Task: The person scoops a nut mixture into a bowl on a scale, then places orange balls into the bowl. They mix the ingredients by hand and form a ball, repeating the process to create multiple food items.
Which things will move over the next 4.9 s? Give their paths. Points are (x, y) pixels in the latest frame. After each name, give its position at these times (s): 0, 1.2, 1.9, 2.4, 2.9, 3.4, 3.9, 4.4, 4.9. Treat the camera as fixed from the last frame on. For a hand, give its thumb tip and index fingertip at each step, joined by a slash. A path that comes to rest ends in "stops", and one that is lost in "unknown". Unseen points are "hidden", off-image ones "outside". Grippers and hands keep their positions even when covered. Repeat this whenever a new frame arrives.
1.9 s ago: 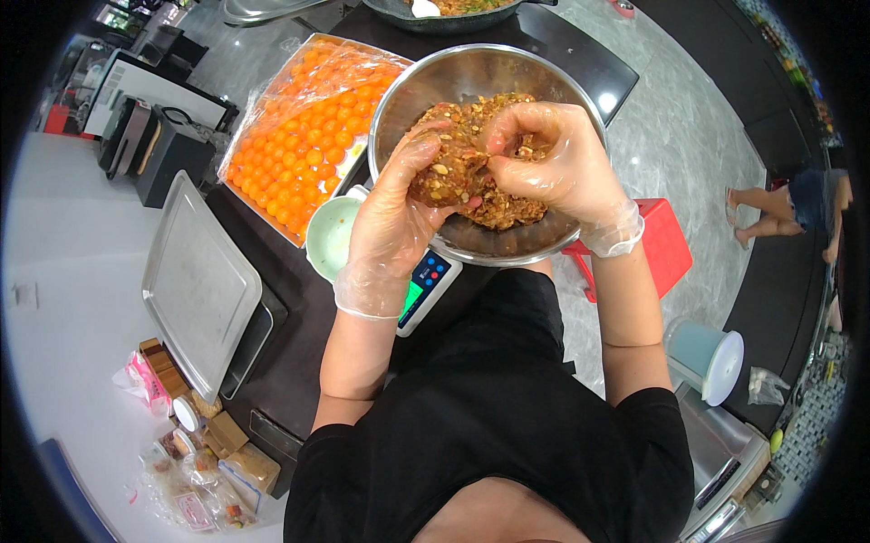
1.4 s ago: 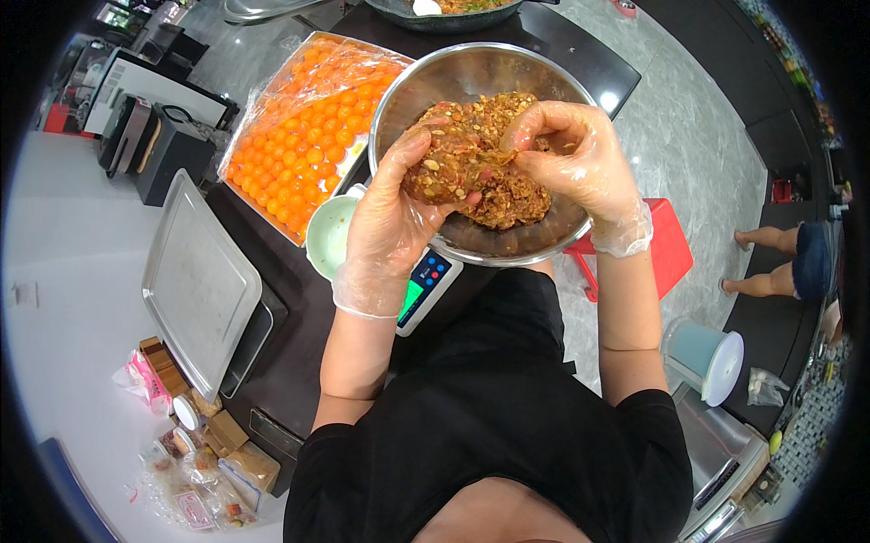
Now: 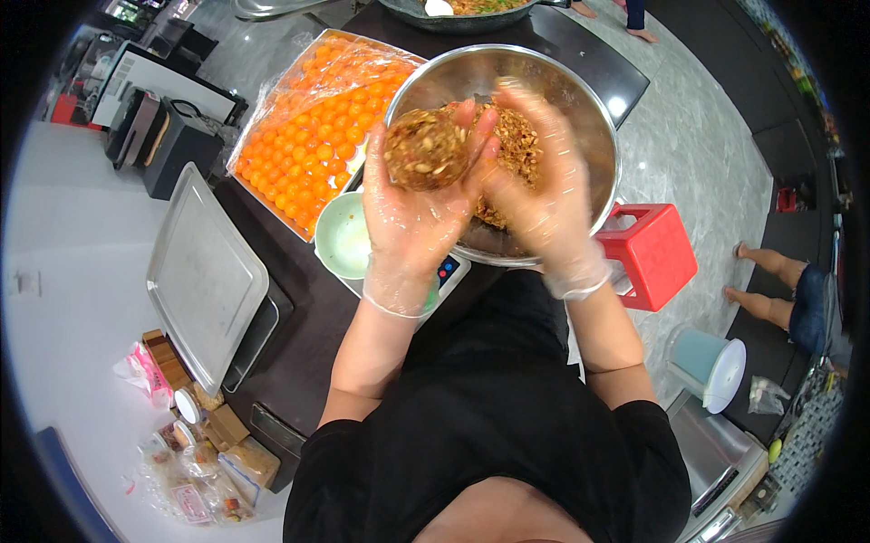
brown nut filling ball: (426, 149) (400, 178) (357, 241) (357, 241) (358, 234) (346, 210) (489, 159) (495, 152) (491, 143)
left hand: (384, 135)/(441, 105) (356, 161)/(383, 132) (340, 231)/(321, 202) (341, 227)/(320, 199) (363, 240)/(343, 203) (354, 221)/(337, 154) (434, 114)/(474, 106) (457, 110)/(475, 99) (438, 97)/(476, 82)
right hand: (469, 175)/(498, 97) (418, 114)/(393, 87) (541, 154)/(538, 142) (545, 174)/(549, 156) unknown

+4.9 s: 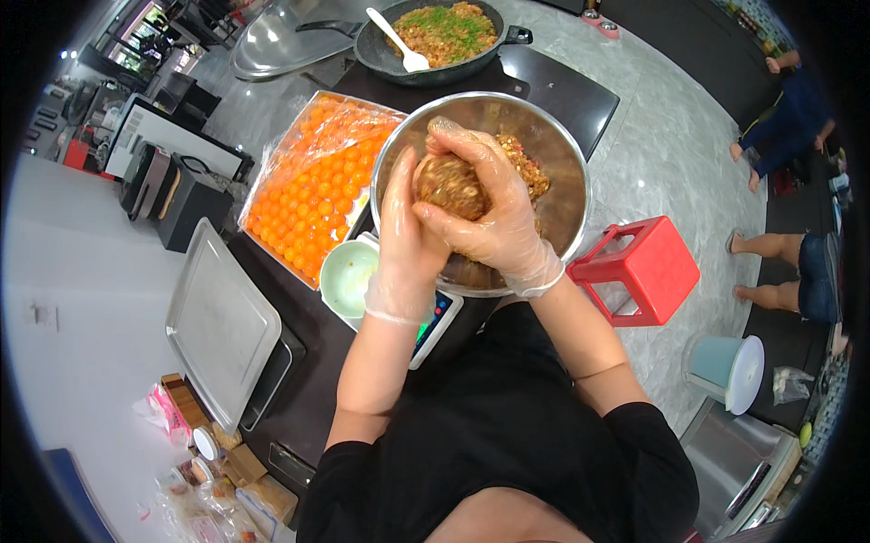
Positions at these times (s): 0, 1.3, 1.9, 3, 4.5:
brown nut filling ball: (451, 189) (454, 181) hidden (450, 169) (445, 177)
left hand: (410, 154)/(443, 135) (416, 152)/(441, 132) (412, 144)/(437, 128) (405, 145)/(433, 118) (409, 145)/(430, 132)
right hand: (422, 211)/(438, 132) (453, 144)/(437, 122) (425, 180)/(409, 138) (465, 130)/(448, 114) (435, 164)/(420, 140)

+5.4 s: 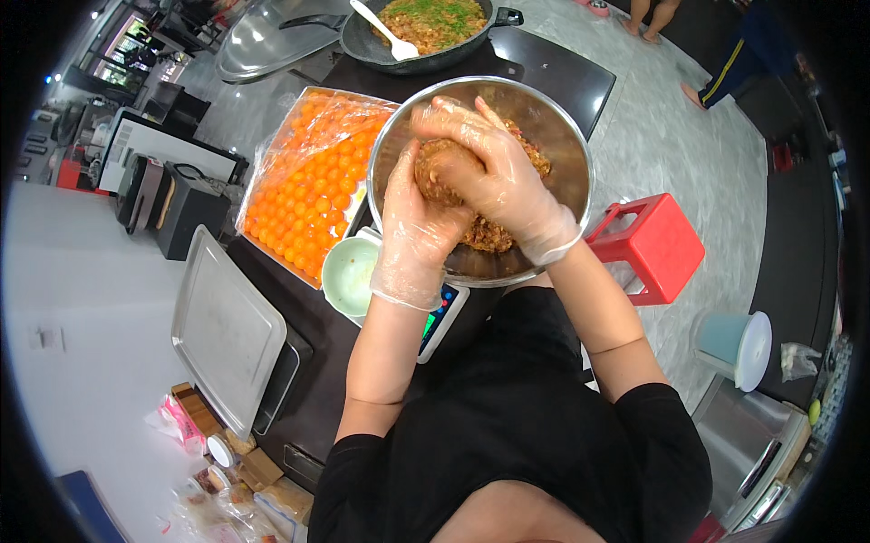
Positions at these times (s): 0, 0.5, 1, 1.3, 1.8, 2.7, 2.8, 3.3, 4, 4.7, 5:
brown nut filling ball: (446, 172) (447, 169) (461, 141) (455, 149) (444, 162) (448, 177) (443, 153) (442, 186) (363, 282) stops
left hand: (411, 142)/(446, 124) (414, 128)/(441, 112) (400, 142)/(446, 116) (407, 134)/(437, 116) (388, 137)/(436, 116) (416, 139)/(447, 125) (408, 137)/(445, 120) (398, 141)/(433, 130) (357, 272)/(350, 250) (343, 274)/(330, 251) (363, 291)/(351, 256)
right hand: (432, 170)/(429, 114) (415, 180)/(414, 129) (428, 165)/(444, 91) (411, 170)/(402, 150) (411, 180)/(413, 131) (432, 157)/(424, 135) (432, 154)/(435, 114) (426, 156)/(414, 153) (539, 157)/(524, 160) (525, 185)/(519, 183) (521, 190)/(521, 186)

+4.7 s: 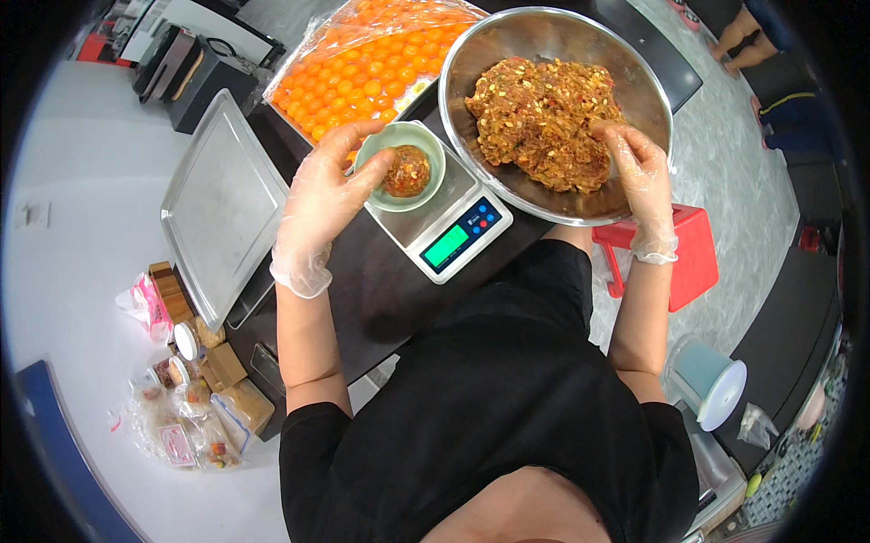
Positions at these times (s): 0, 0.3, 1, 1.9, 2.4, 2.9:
brown nut filling ball: (404, 171) (404, 169) (465, 126) (573, 106) (568, 100) (548, 86)
left hand: (388, 157)/(378, 130) (403, 183)/(400, 141) (425, 76)/(484, 84) (532, 63)/(567, 56) (533, 51)/(557, 51) (517, 30)/(542, 31)
right hand: (607, 135)/(598, 131) (601, 138)/(598, 135) (564, 113)/(556, 96) (535, 125)/(572, 50) (593, 59)/(562, 34) (569, 48)/(544, 18)

